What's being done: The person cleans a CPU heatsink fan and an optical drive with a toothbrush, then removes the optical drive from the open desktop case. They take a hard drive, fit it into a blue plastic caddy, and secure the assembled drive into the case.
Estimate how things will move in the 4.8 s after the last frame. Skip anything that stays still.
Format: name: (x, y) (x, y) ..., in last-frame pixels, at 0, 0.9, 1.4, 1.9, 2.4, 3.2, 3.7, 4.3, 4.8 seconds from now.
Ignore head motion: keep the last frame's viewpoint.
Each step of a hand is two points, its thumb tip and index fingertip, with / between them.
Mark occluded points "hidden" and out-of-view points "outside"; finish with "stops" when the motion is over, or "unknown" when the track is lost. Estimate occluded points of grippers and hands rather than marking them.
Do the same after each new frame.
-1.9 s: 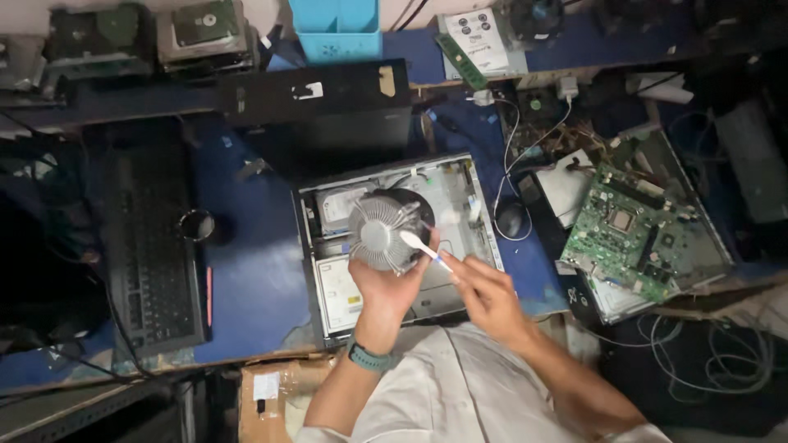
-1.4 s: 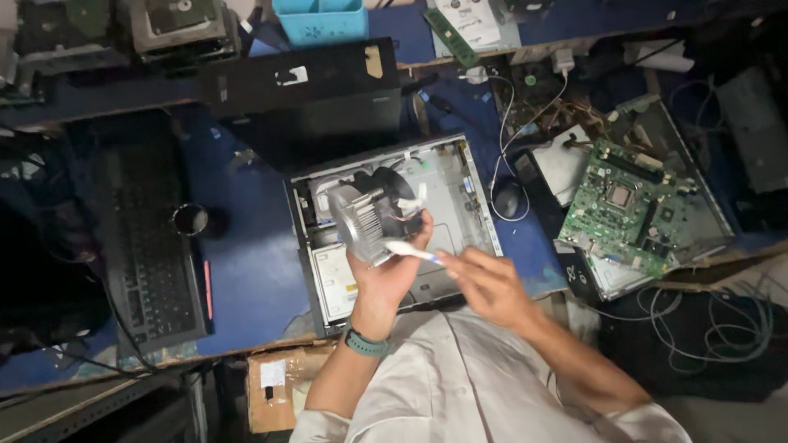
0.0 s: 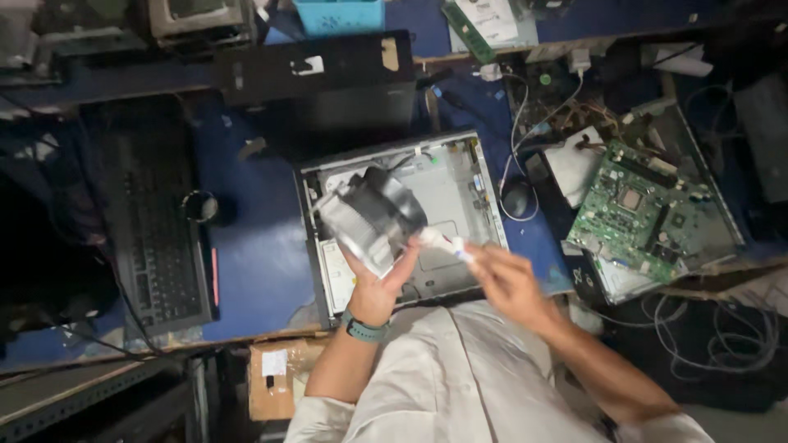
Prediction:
CPU heatsink fan: (372, 218) (468, 291) (484, 214) (439, 214) (450, 217) (449, 221) (450, 217) (453, 214) (452, 211)
white and blue toothbrush: (452, 247) (625, 282) (580, 194) (680, 207) (511, 218) (524, 220) (510, 210) (538, 233) (471, 224)
left hand: (348, 215)/(375, 213) (451, 341)/(441, 327) (457, 272)/(448, 186) (438, 251)/(412, 174) (448, 252)/(436, 174) (451, 257)/(438, 177) (449, 255)/(432, 174) (444, 251)/(431, 174) (433, 238)/(431, 177)
right hand: (474, 265)/(464, 248) (588, 276)/(563, 272) (539, 231)/(515, 191) (633, 212)/(588, 215) (469, 226)/(460, 211) (462, 228)/(464, 220) (471, 220)/(466, 212) (537, 243)/(511, 229) (481, 236)/(468, 218)

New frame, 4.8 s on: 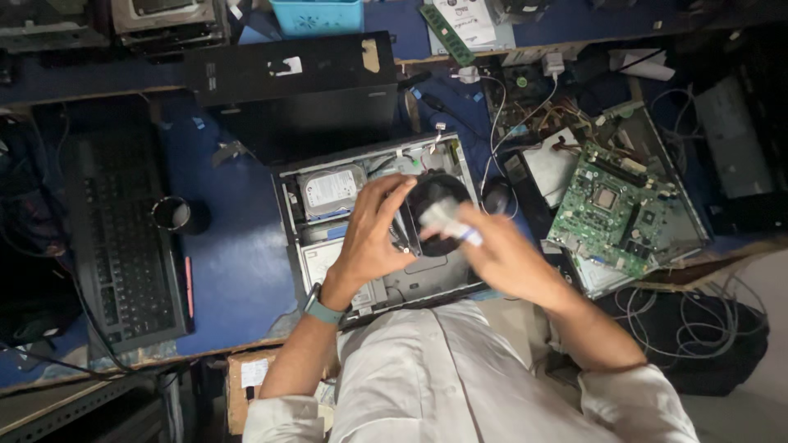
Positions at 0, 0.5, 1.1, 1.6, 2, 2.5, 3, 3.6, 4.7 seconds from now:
CPU heatsink fan: (436, 214) (422, 210) (387, 185) (385, 185) (382, 195) (382, 196) (416, 206) (435, 222) (395, 222)
white and blue toothbrush: (456, 226) (505, 204) (417, 210) (419, 202) (432, 218) (449, 190) (478, 208) (477, 197) (419, 240)
left hand: (417, 241)/(415, 181) (423, 246)/(396, 175) (354, 187)/(390, 174) (351, 191)/(391, 175) (361, 213)/(372, 159) (365, 224)/(366, 154) (425, 244)/(379, 167) (404, 263)/(392, 182) (369, 225)/(365, 211)
right hand: (466, 238)/(452, 220) (481, 218)/(484, 202) (447, 215)/(440, 205) (444, 215)/(445, 209) (460, 231)/(457, 228) (461, 228)/(460, 225) (468, 244)/(477, 207) (473, 218)/(462, 205) (433, 268)/(427, 238)

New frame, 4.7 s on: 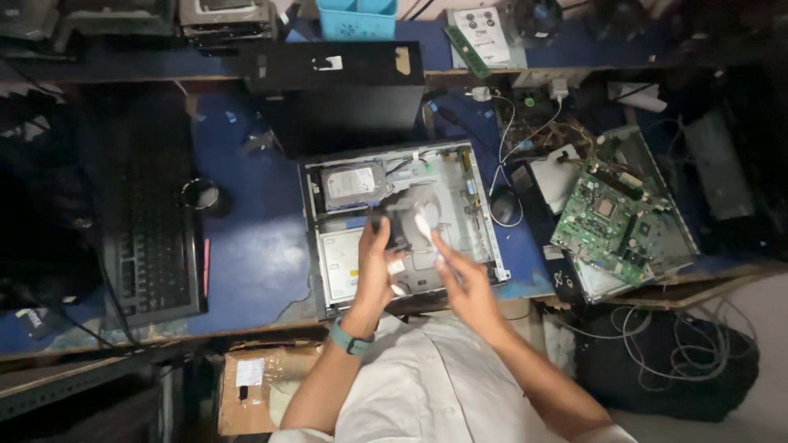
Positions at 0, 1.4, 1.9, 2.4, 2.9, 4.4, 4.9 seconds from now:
CPU heatsink fan: (406, 221) (461, 203) (528, 260) (542, 260) (528, 258) stops
white and blue toothbrush: (430, 236) (534, 237) (552, 281) (565, 273) (554, 271) (512, 200) (512, 200)
left hand: (382, 222)/(378, 211) (451, 241)/(447, 232) (470, 249)/(476, 235) (331, 280)/(290, 257) (311, 278)/(294, 252) (315, 254)/(293, 250) (317, 257)/(296, 249)
right hand: (442, 264)/(437, 235) (498, 249)/(503, 245) (534, 281)/(532, 278) (542, 283)/(544, 271) (530, 268)/(537, 268) (455, 152)/(455, 151) (504, 86)/(506, 81)

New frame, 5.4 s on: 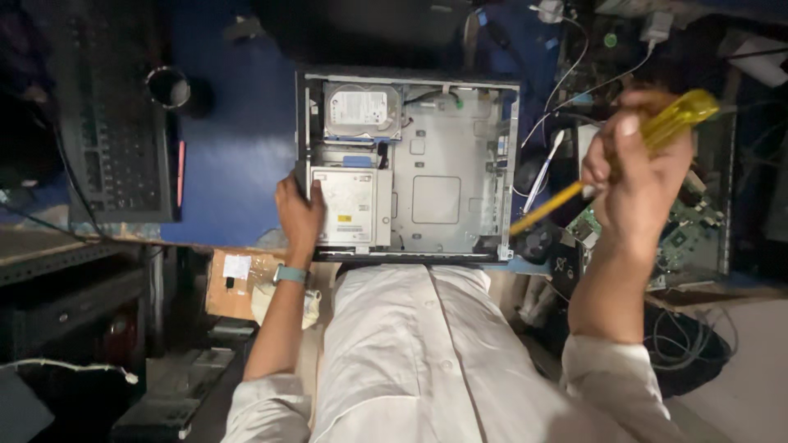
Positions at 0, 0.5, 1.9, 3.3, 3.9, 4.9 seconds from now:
yellow screwdriver: (616, 161) (551, 159) hidden hidden hidden hidden
left hand: (316, 177)/(293, 163) (314, 164)/(294, 154) (364, 197)/(368, 146) (349, 78)/(334, 69) (361, 86)/(329, 63) (351, 148)/(312, 86)
right hand: (638, 117)/(638, 100) (549, 92)/(547, 77) (357, 210)/(362, 195) (357, 210)/(379, 183) (363, 212)/(382, 187) (365, 209)/(400, 176)

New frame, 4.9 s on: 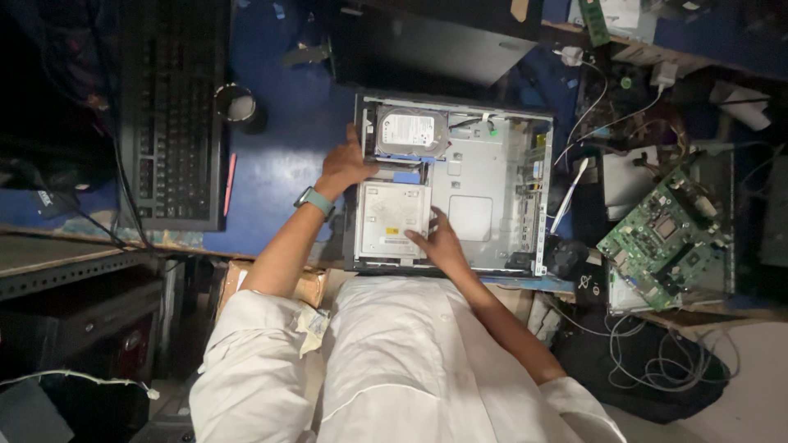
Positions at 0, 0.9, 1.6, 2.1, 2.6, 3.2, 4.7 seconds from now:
left hand: (385, 169)/(350, 110) (372, 250)/(359, 176) (377, 254)/(345, 197) (375, 253)/(341, 198) (371, 257)/(341, 206) (370, 253)/(347, 205) (366, 218)/(338, 179)
right hand: (397, 226)/(427, 196) (358, 159)/(353, 131) (355, 159)/(358, 145) (371, 112)/(368, 104) (342, 101)/(367, 88) (345, 100)/(360, 92) (363, 101)/(371, 112)

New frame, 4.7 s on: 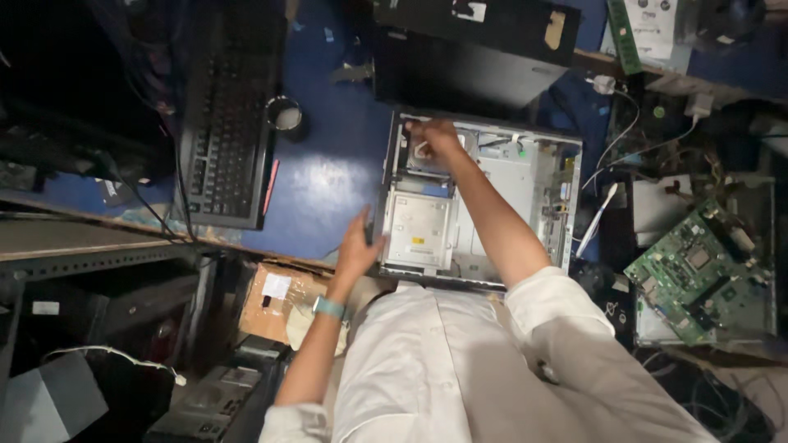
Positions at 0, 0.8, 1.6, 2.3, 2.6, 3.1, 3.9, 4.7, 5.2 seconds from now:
black case front panel: (384, 191) (369, 195) (369, 192) (366, 197) (367, 199) (371, 199) (333, 183) stops
left hand: (392, 229)/(369, 191) (407, 130)/(413, 75) (379, 190)/(376, 183) (375, 212)/(363, 182) (366, 192)/(373, 197) (371, 188)/(369, 192) (335, 166)/(345, 172) (396, 201)/(372, 170) (392, 222)/(371, 200)
right hand: (398, 119)/(405, 129) (386, 107)/(382, 96) (434, 283)/(445, 261) (458, 293)/(455, 278) (463, 299)/(461, 281) (471, 301)/(470, 284) (459, 294)/(458, 280) (448, 235)/(451, 222) (521, 393)/(525, 392)

